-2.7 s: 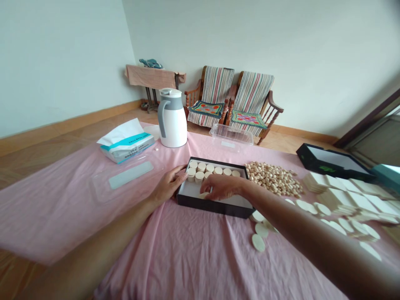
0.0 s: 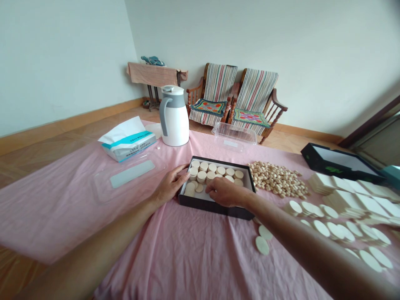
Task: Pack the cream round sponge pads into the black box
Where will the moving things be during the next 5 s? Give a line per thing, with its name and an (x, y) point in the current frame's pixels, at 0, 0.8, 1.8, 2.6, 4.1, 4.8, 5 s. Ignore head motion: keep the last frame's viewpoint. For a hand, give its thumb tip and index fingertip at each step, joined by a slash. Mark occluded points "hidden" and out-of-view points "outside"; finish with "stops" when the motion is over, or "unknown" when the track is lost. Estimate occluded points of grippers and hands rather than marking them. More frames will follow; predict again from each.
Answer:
stack of cream round sponge pads: (192, 188) (190, 190) (193, 184) (196, 179) (190, 170) stops
left hand: (190, 173)/(191, 164) (190, 174)/(191, 165) (190, 174)/(190, 164) (196, 184)/(197, 177) (191, 172)/(188, 171) (193, 177)/(187, 176) (194, 180)/(187, 179)
right hand: (213, 194)/(207, 200) (195, 196)/(194, 187) (197, 189)/(197, 186) (197, 185)/(198, 176) (189, 181)/(192, 164) (193, 179)/(184, 163) (191, 182)/(184, 173)

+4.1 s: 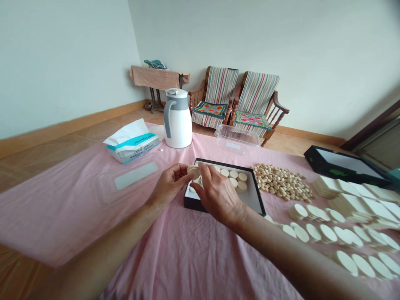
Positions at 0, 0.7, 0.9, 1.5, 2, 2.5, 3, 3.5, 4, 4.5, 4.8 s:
stack of cream round sponge pads: (194, 172) (193, 173) (193, 175) (199, 184) (197, 187) (195, 189) (196, 188) stops
left hand: (196, 174)/(192, 173) (198, 180)/(192, 178) (200, 182)/(192, 181) (180, 165)/(184, 166) (184, 172)/(190, 172) (184, 171)/(191, 173) (184, 172)/(192, 174) (185, 172)/(192, 173) (185, 172)/(192, 174) stops
right hand: (194, 183)/(196, 166) (198, 182)/(189, 165) (196, 184)/(189, 175) (200, 190)/(198, 185) (199, 192)/(189, 182) (199, 194)/(190, 186) (196, 191)/(192, 186) (197, 188)/(191, 180) (205, 182)/(196, 179) (202, 184)/(195, 182) (227, 176)/(220, 172)

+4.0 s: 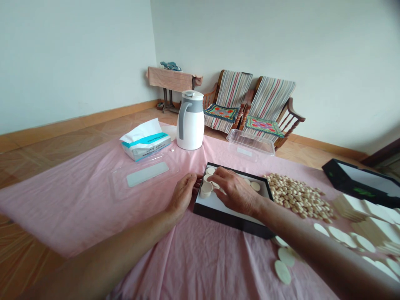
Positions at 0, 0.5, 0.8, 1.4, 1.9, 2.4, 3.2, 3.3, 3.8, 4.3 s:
small stack of cream round sponge pads: (281, 241) (281, 241) (281, 241) (281, 241) (281, 236) (281, 234) (230, 204) (229, 205) (227, 208) (225, 208)
right hand: (217, 188)/(208, 184) (214, 190)/(207, 187) (243, 185)/(235, 179) (295, 243)/(293, 239) (277, 236)/(284, 237) (279, 236)/(283, 234) (233, 211)/(224, 203) (233, 213)/(225, 206) (237, 214)/(226, 207) (235, 212)/(230, 215)

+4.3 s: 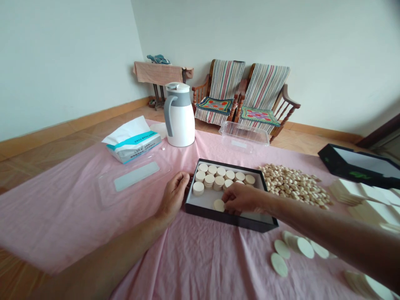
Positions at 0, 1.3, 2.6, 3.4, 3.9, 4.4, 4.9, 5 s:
small stack of cream round sponge pads: (219, 205) (196, 199) stops
few cream round sponge pads: (279, 264) (279, 264) (281, 261) (236, 200) (200, 193) (196, 198) stops
right hand: (229, 209)/(224, 212) (307, 241)/(301, 245) (289, 272)/(281, 269) (240, 209)/(232, 200) (204, 201)/(197, 195) (229, 193)/(222, 192) (336, 272)/(317, 254) (335, 276)/(313, 253)

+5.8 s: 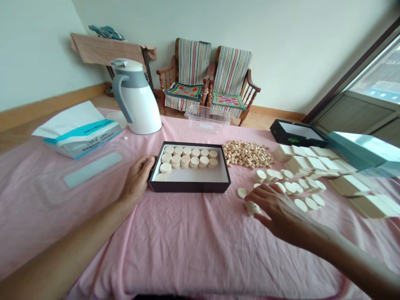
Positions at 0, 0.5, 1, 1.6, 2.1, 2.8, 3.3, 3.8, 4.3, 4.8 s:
stack of cream round sponge pads: (252, 208) (206, 174) (179, 178) (182, 178) (181, 178) (172, 175) stops
right hand: (257, 210)/(246, 206) (210, 177)/(205, 174) (179, 183)/(179, 183) (185, 174)/(186, 177) (183, 179)/(182, 180) (185, 178)/(177, 183) (183, 183)/(172, 191) (195, 176)/(183, 179) (190, 175)/(182, 175) (192, 178)/(183, 179)

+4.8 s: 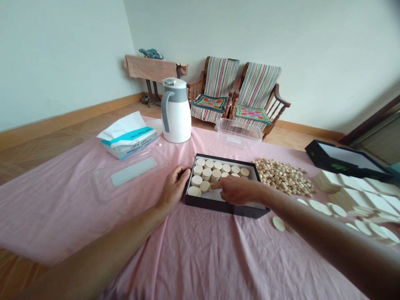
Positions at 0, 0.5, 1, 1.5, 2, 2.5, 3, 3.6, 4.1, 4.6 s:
right hand: (226, 194)/(214, 193) (223, 198)/(220, 190) (223, 198)/(218, 190) (229, 200)/(222, 198) unknown

